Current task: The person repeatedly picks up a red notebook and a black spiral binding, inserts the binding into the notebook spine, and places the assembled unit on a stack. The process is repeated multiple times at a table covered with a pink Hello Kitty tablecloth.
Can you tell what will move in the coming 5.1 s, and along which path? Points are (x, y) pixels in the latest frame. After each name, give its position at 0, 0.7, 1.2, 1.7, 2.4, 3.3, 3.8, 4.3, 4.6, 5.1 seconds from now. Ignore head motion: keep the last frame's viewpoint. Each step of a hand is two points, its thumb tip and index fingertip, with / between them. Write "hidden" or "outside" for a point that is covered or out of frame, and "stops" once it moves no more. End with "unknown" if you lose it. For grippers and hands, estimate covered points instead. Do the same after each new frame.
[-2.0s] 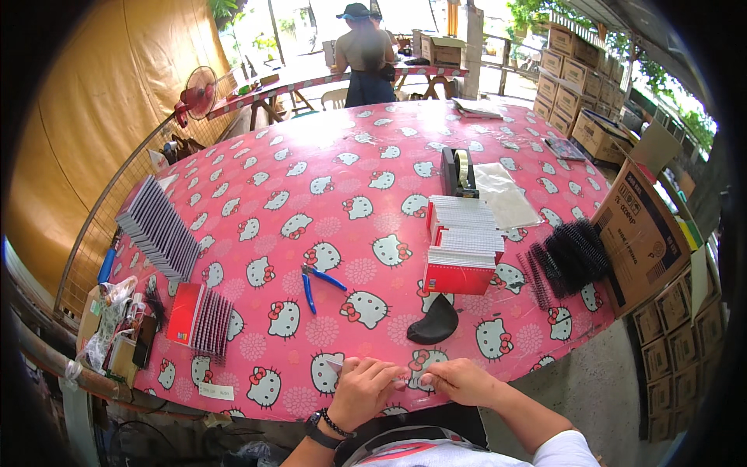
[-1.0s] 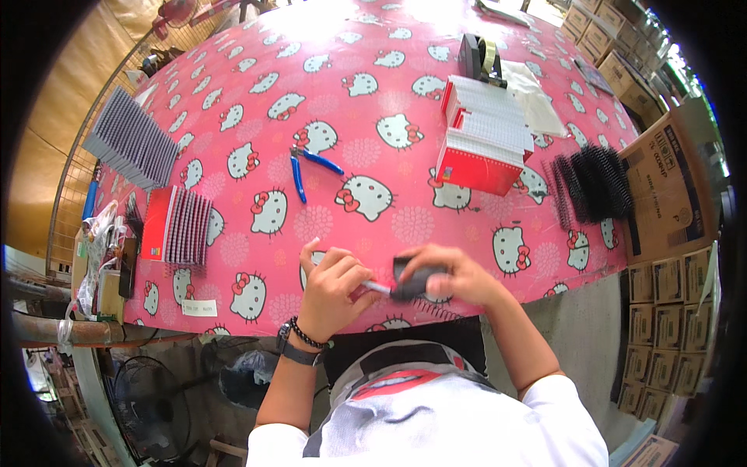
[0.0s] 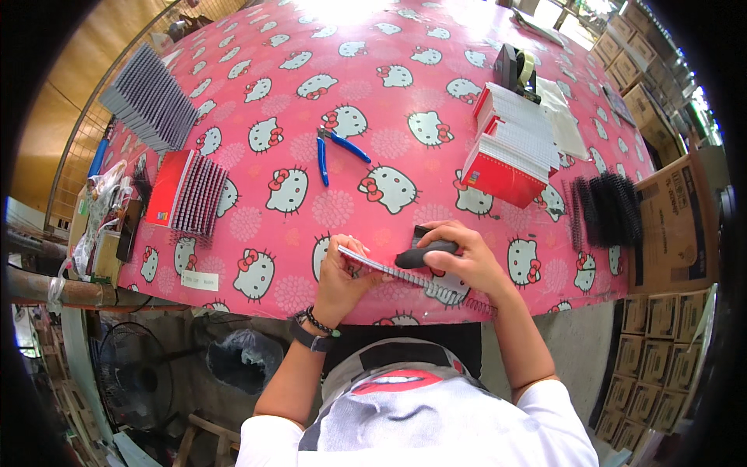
black curved rubber pad: (423, 251) (403, 256) (417, 230) (395, 221) (395, 221) (406, 233) (396, 208) stops
red notebook: (381, 266) (383, 271) (399, 269) (390, 258) (374, 266) (166, 169) (184, 170) (167, 184) stops
red notebook: hidden hidden hidden hidden hidden (499, 182) (495, 177) (502, 174) (431, 272) (418, 270)
black spiral binding coil: (449, 293) (424, 287) (413, 273) (400, 253) (375, 260) (184, 175) (199, 169) (182, 186) stops
left hand: (391, 278)/(359, 252) (392, 281)/(362, 255) (396, 273)/(370, 249) (389, 261)/(379, 250) (382, 269)/(371, 254) (155, 156)/(144, 150) (202, 204)/(169, 155) (291, 190)/(257, 144) (422, 279)/(439, 256) (399, 278)/(423, 257)
right hand: (431, 264)/(421, 255) (404, 260)/(398, 243) (400, 244)/(407, 209) (381, 264)/(390, 243) (376, 270)/(386, 250) (418, 258)/(415, 204) (460, 194)/(463, 157) (510, 192)/(514, 180) (443, 277)/(444, 261) (565, 199)/(567, 197)

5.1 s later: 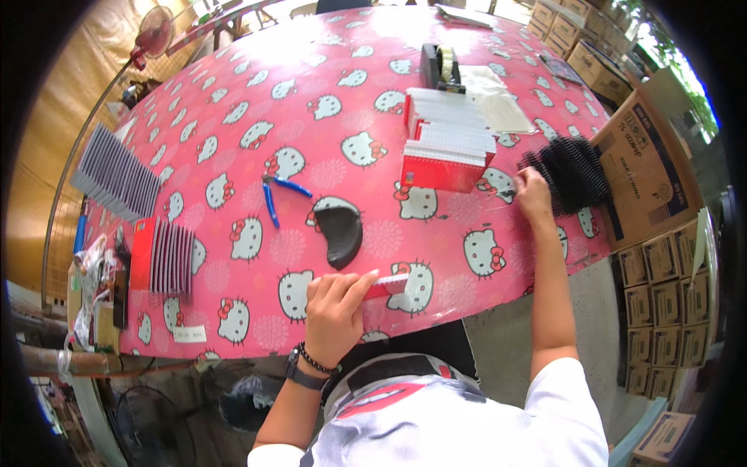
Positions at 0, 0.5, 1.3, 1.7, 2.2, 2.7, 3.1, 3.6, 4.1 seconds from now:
black curved rubber pad: (341, 233) (341, 233) (341, 233) (341, 233) (335, 240) (399, 251) (407, 308) (383, 299) (368, 283)
red notebook: (369, 287) (366, 285) (352, 292) (349, 298) (344, 299) (343, 305) (350, 309) (337, 306) (345, 299)
black spiral binding coil: (522, 187) (437, 270) (410, 283) (402, 295) (400, 329) (398, 322) (422, 322) (388, 325) (374, 310)
left hand: (357, 298)/(372, 274) (376, 291)/(376, 276) (363, 298)/(360, 284) (393, 301)/(387, 286) (396, 313)/(387, 293) (387, 318)/(378, 295) (366, 315)/(357, 305) (354, 306)/(307, 272) (355, 305)/(327, 288)
right hand: (516, 177)/(518, 174) (429, 279)/(420, 264) (410, 296)/(398, 272) (406, 299)/(410, 286) (360, 260)/(331, 230) (411, 265)/(392, 243) (411, 316)/(390, 295) (395, 305)/(379, 286) (380, 299)/(367, 281)

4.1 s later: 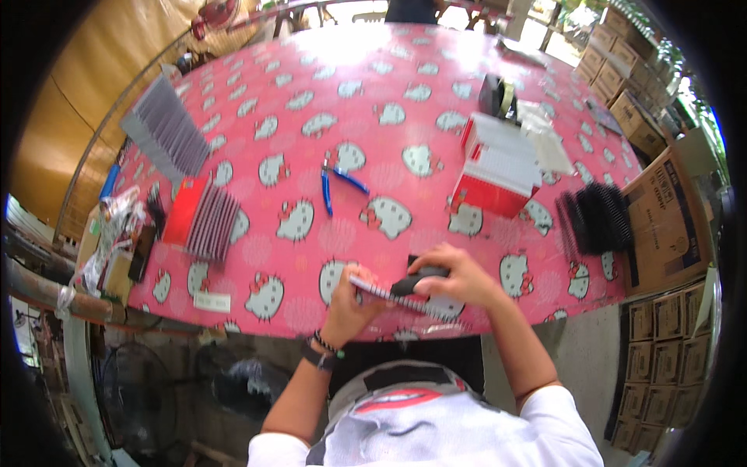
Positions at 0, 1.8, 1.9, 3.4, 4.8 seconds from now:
black curved rubber pad: (418, 280) hidden hidden (421, 236) (421, 236)
red notebook: (385, 294) (387, 279) (386, 280) (248, 260) (183, 204)
red notebook: hidden hidden hidden (464, 187) (497, 190)
black spiral binding coil: (418, 307) (401, 273) (397, 273) hidden (199, 208)
left hand: (391, 303)/(369, 281) (399, 283)/(384, 271) (400, 285)/(385, 273) (233, 252)/(217, 245) (223, 199)/(172, 166)
right hand: (426, 298)/(412, 281) (390, 284)/(398, 262) (390, 286)/(399, 264) (237, 258)/(223, 232) (506, 198)/(511, 191)

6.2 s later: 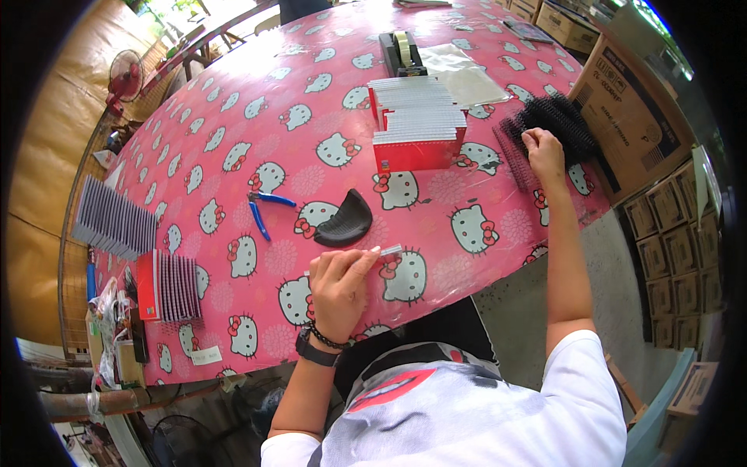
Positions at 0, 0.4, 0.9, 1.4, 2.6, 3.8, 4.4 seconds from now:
black curved rubber pad: (345, 222) (345, 222) (345, 222) (345, 222) (402, 272) (355, 248) (356, 224)
red notebook: (360, 259) (349, 261) (347, 265) (335, 276) (346, 280) (356, 274) (363, 273)
black spiral binding coil: (522, 146) (419, 217) (421, 246) (422, 267) (439, 283) (383, 267) (370, 265)
left hand: (366, 269)/(376, 249) (368, 260)/(366, 247) (370, 264)/(369, 252) (390, 278)/(382, 264) (374, 287)/(361, 271) (363, 277)/(331, 265) (366, 274)/(335, 259)
right hand: (524, 133)/(527, 134) (427, 222)/(409, 203) (413, 255)/(399, 247) (377, 235)/(367, 217) (413, 272)/(390, 262) (366, 252)/(363, 247) (354, 256)/(344, 216)

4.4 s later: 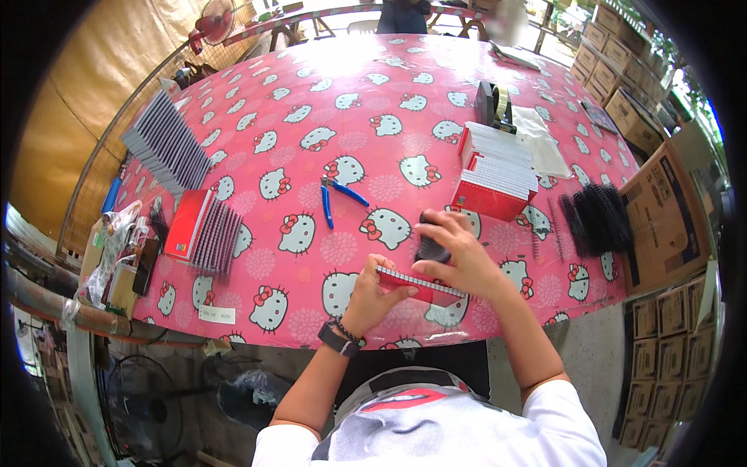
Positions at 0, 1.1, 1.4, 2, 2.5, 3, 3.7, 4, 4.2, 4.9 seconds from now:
black curved rubber pad: (433, 242) (395, 254) (421, 254) (436, 251) (436, 251) (436, 251) (436, 251) (436, 251) (436, 251) (491, 267)
red notebook: (417, 287) (299, 259) (192, 217) (192, 212) (187, 220) stops
red notebook: hidden (478, 204) (478, 204) (483, 193) (432, 300) (440, 284) (436, 281) (439, 282) (419, 285) (415, 292)
black spiral binding coil: (421, 283) (312, 242) (205, 219) stops
black spiral binding coil: (535, 233) (535, 233) (535, 233) (535, 233) (535, 233) (540, 221) (486, 285) (479, 292) (487, 312) (491, 316)
left hand: (413, 290)/(389, 267) (255, 236)/(263, 227) (194, 168)/(192, 170) (210, 231)/(175, 196) (440, 309)/(440, 260) (420, 289)/(433, 277) (430, 286)/(432, 275) (437, 290)/(439, 273) (446, 306)/(446, 290) (444, 312)/(442, 298)
right hand: (415, 270)/(417, 231) (367, 257)/(372, 209) (439, 250)/(437, 227) (496, 194)/(499, 184) (425, 302)/(428, 290) (540, 213)/(543, 203) (467, 291)/(461, 279) (467, 289)/(460, 266) (456, 290)/(447, 270) (481, 291)/(496, 260)

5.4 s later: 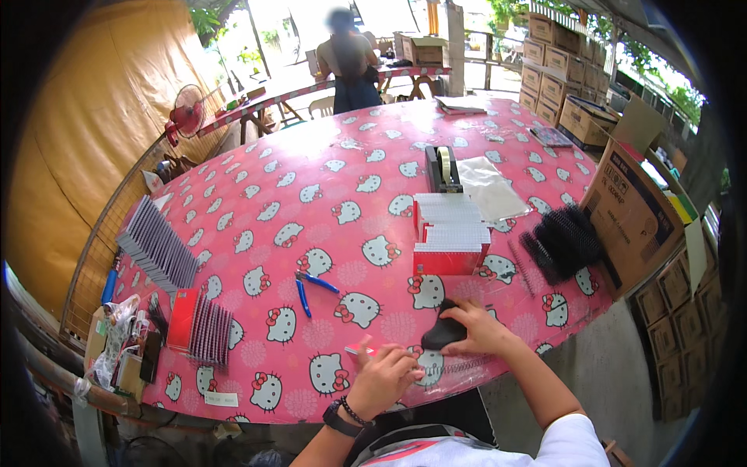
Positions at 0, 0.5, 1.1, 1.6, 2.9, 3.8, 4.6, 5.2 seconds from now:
black curved rubber pad: (445, 330) (426, 367) (427, 351) (420, 337) (411, 343) (382, 332) (402, 307) (402, 307)
black spiral binding coil: (455, 368) (447, 381) (455, 367) (451, 358) (430, 369) (391, 357) (378, 341) (384, 352)
left hand: (421, 378)/(415, 364) (400, 377)/(388, 368) (395, 368)/(377, 359) (384, 357)/(360, 337) (386, 362)/(355, 337) (389, 364)/(357, 343) (372, 346)/(368, 336) (368, 352)/(366, 345)
right hand: (444, 355)/(444, 320) (436, 375)/(421, 362) (441, 351)/(421, 348) (448, 334)/(417, 338) (418, 348)/(414, 344) (385, 341)/(384, 329) (383, 351)/(380, 334) (374, 359)/(379, 344)

